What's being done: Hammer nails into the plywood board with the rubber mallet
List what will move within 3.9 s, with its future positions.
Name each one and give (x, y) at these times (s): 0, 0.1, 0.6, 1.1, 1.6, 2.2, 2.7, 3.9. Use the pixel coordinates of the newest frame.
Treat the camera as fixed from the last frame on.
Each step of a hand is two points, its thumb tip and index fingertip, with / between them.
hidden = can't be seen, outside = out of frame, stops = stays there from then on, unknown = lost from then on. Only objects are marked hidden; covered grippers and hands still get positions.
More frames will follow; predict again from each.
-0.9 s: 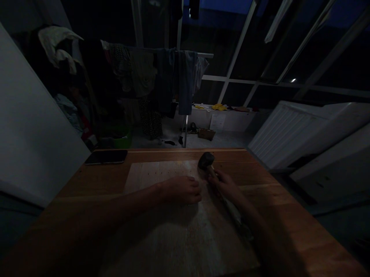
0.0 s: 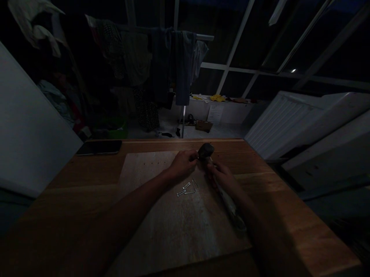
left hand: (196, 161)/(199, 161) (196, 161)/(199, 160) (196, 161)/(198, 160) (197, 160)/(198, 160) (195, 160)/(198, 159) (193, 159)/(197, 160) (196, 161)/(197, 159) (185, 158)/(189, 156)

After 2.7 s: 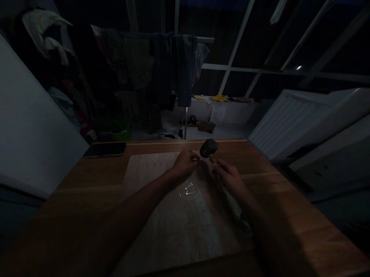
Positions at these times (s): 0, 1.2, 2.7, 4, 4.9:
rubber mallet with white handle: (224, 185) (223, 183) (213, 185) (212, 186) (217, 182)
left hand: (198, 162)/(199, 160) (187, 158)/(192, 157) (190, 160)/(194, 154) (189, 161)/(193, 153) (200, 189)/(199, 183)
right hand: (211, 164)/(210, 166) (212, 161)/(213, 165) (203, 164)/(199, 163) (200, 167)/(196, 167) (209, 162)/(208, 167)

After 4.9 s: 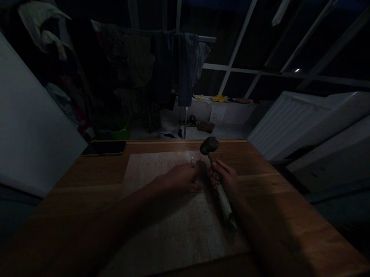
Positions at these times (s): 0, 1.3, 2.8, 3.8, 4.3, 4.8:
rubber mallet with white handle: (219, 183) (217, 183) (204, 190) (210, 185) stops
left hand: (202, 190)/(200, 183) (182, 161)/(183, 161) unknown
right hand: (211, 162)/(210, 167) (209, 163)/(209, 167) (193, 169)/(188, 169) (202, 164)/(202, 168) (201, 165)/(200, 169) (199, 166)/(197, 167)

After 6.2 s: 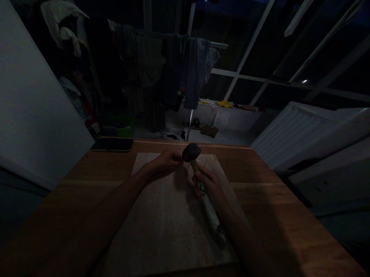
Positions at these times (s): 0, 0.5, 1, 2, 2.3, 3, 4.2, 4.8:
rubber mallet with white handle: (203, 192) (206, 190) (216, 186) (204, 183) (195, 188) (191, 194) (214, 183) (213, 184)
left hand: (182, 165)/(184, 165) (183, 163)/(183, 160) (196, 191)/(201, 191) (174, 162)/(178, 160) stops
right hand: (194, 171)/(188, 170) (197, 169)/(194, 170) (211, 164)/(210, 171) (198, 161)/(195, 162) (188, 168)/(187, 174) (182, 173)/(178, 173) (212, 162)/(209, 165) (210, 162)/(208, 168)

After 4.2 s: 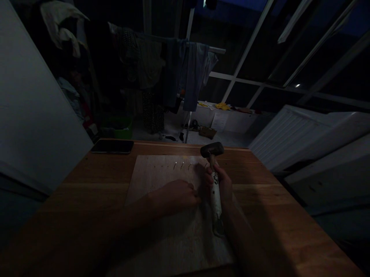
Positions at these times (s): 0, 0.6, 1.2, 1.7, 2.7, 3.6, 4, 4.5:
rubber mallet with white handle: (216, 185) (214, 186) (213, 186) (198, 190) (190, 195) (211, 185) (207, 186) (185, 188)
right hand: (213, 164)/(211, 167) (211, 164)/(209, 170) (209, 164)/(204, 165) (193, 168)/(190, 177) (180, 176)/(174, 175) (207, 163)/(201, 165) (202, 164)/(196, 163) (179, 166)/(175, 169)

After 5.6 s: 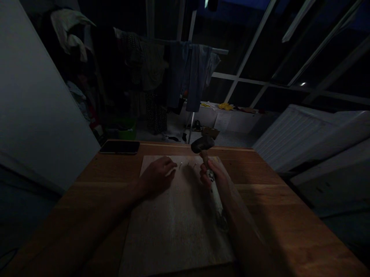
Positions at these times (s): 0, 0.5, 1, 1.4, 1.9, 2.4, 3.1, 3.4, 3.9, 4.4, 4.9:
rubber mallet with white handle: (212, 181) (216, 178) (214, 180) (214, 179) (213, 179) (206, 182) (179, 191) (177, 195) (196, 196) (192, 205) (192, 205)
plywood board: (186, 206) (186, 206) (186, 206) (186, 206) (186, 206) (186, 206) (186, 206) (186, 206) (186, 206) (186, 206) (214, 203)
small steel nail: hidden hidden hidden hidden (176, 171) (160, 164) (160, 163) (160, 165) stops
left hand: (174, 172)/(177, 169) (204, 204)/(203, 204) (199, 200)/(197, 200) (198, 197)/(195, 198) (170, 176)/(177, 174) (162, 165)/(162, 164) (161, 166)/(164, 161) (161, 167)/(162, 162) (162, 164)/(161, 157) (147, 201)/(151, 178) (177, 242)/(184, 192)
right hand: (205, 161)/(202, 166) (212, 158)/(211, 168) (210, 160)/(207, 169) (210, 159)/(207, 169) (208, 159)/(205, 168) (201, 163)/(198, 170) (172, 171)/(168, 174) (168, 174)/(164, 176) (192, 172)/(188, 168) (202, 203)/(201, 203) (260, 217)/(260, 199)

